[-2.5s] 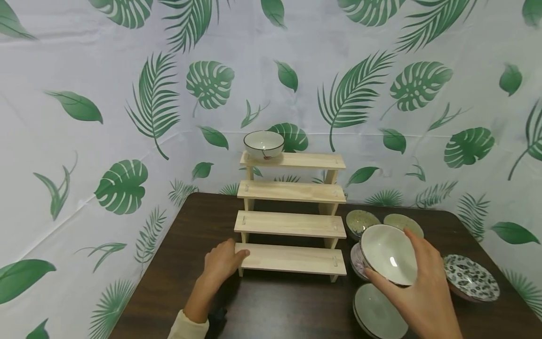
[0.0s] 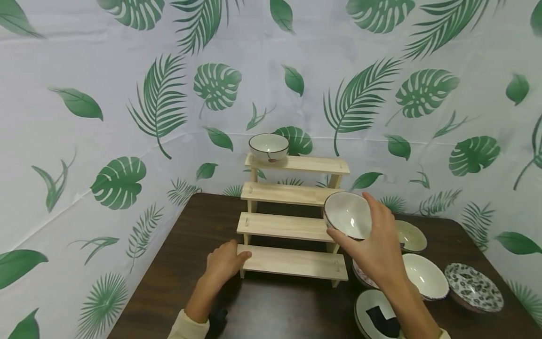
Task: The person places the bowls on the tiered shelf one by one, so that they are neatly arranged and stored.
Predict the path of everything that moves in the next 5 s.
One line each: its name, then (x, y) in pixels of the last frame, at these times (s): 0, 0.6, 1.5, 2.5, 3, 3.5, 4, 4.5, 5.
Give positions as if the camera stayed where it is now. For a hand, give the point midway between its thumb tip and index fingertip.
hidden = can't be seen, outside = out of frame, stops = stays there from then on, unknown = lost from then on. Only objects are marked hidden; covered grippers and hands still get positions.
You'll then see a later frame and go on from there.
white bowl with dark rim: (349, 217) (340, 210) (335, 198) (331, 189) (329, 180) (327, 174) (326, 169) (327, 164) (327, 161)
right hand: (349, 210) (341, 203) (336, 191) (333, 180) (330, 172) (329, 166) (328, 160) (328, 155) (328, 151)

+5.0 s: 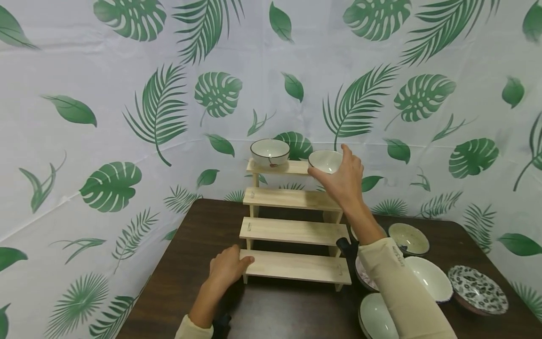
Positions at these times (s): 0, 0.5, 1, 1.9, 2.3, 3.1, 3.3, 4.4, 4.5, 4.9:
right hand: (329, 155) (326, 152) (325, 149) (326, 150) (334, 163) (342, 188) (345, 193) (364, 221) (365, 224) (369, 236)

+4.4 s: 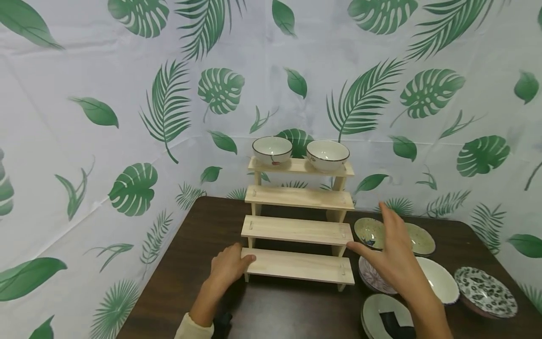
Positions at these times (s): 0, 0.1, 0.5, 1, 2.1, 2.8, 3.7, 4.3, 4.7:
right hand: (368, 221) (368, 223) (372, 235) (378, 245) (380, 268) (381, 287) (375, 303) unknown

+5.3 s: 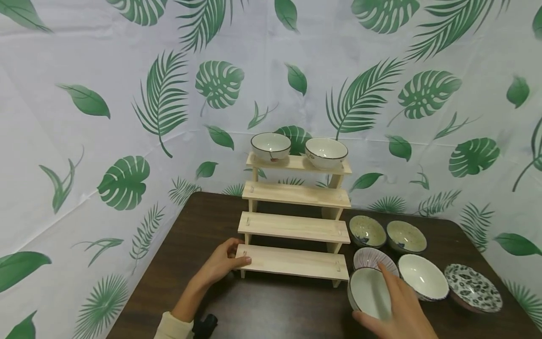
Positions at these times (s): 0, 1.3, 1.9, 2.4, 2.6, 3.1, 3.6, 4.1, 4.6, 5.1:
gray-white bowl with dark rim: (374, 296) (328, 244) (316, 239) (307, 233) (304, 231) (296, 224) (287, 218) (282, 213) (275, 207) (269, 202)
right hand: (370, 284) (322, 231) (309, 228) (301, 223) (298, 222) (291, 217) (283, 212) (278, 205) (272, 199) (266, 194)

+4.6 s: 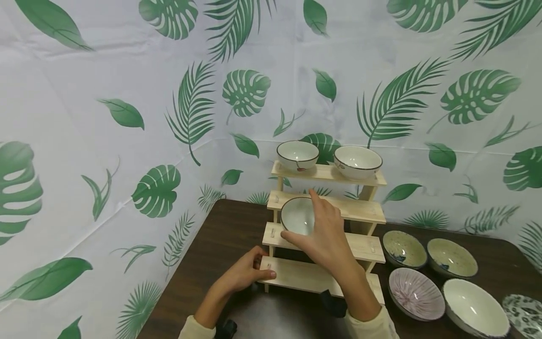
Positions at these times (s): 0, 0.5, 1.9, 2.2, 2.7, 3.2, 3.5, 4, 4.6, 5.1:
gray-white bowl with dark rim: (302, 218) (295, 213) (292, 197) (293, 193) stops
right hand: (299, 210) (292, 205) (289, 189) (289, 186) (288, 188) (287, 187) (293, 192) (306, 207) (322, 220) (340, 230)

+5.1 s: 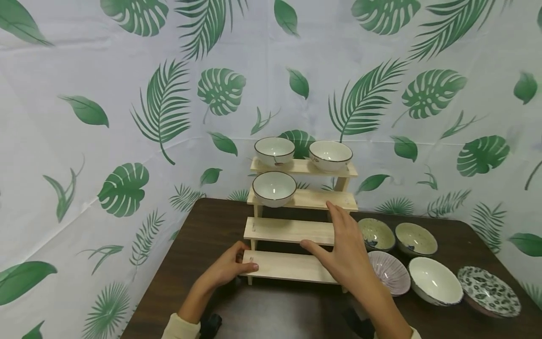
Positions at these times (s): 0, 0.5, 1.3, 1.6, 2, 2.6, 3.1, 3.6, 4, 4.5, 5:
right hand: (316, 221) (340, 230) (369, 244) (376, 249) (392, 257) (425, 268) (450, 280) (479, 288) (491, 295) (496, 295) (485, 290)

